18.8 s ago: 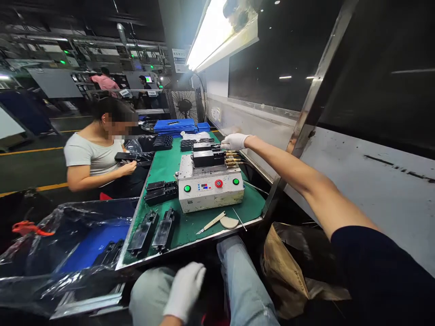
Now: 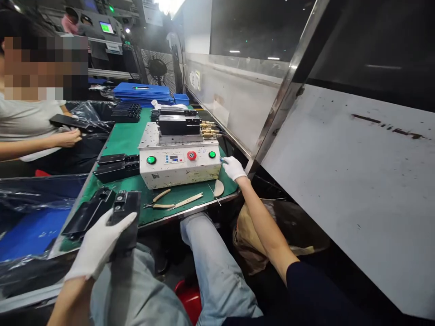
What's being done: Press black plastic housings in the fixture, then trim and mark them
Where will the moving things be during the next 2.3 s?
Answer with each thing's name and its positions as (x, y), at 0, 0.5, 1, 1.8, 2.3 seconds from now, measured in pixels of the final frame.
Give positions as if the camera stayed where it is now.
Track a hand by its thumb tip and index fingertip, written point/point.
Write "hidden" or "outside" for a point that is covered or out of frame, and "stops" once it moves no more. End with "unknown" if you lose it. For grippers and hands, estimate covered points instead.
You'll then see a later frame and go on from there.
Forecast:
blue marker pen: (224, 160) (224, 158) (236, 166) (204, 219) (192, 221)
right hand: (224, 164)/(221, 161) (223, 157)/(222, 155) (237, 151)/(228, 148) (186, 211)/(195, 226) (173, 212)/(181, 229)

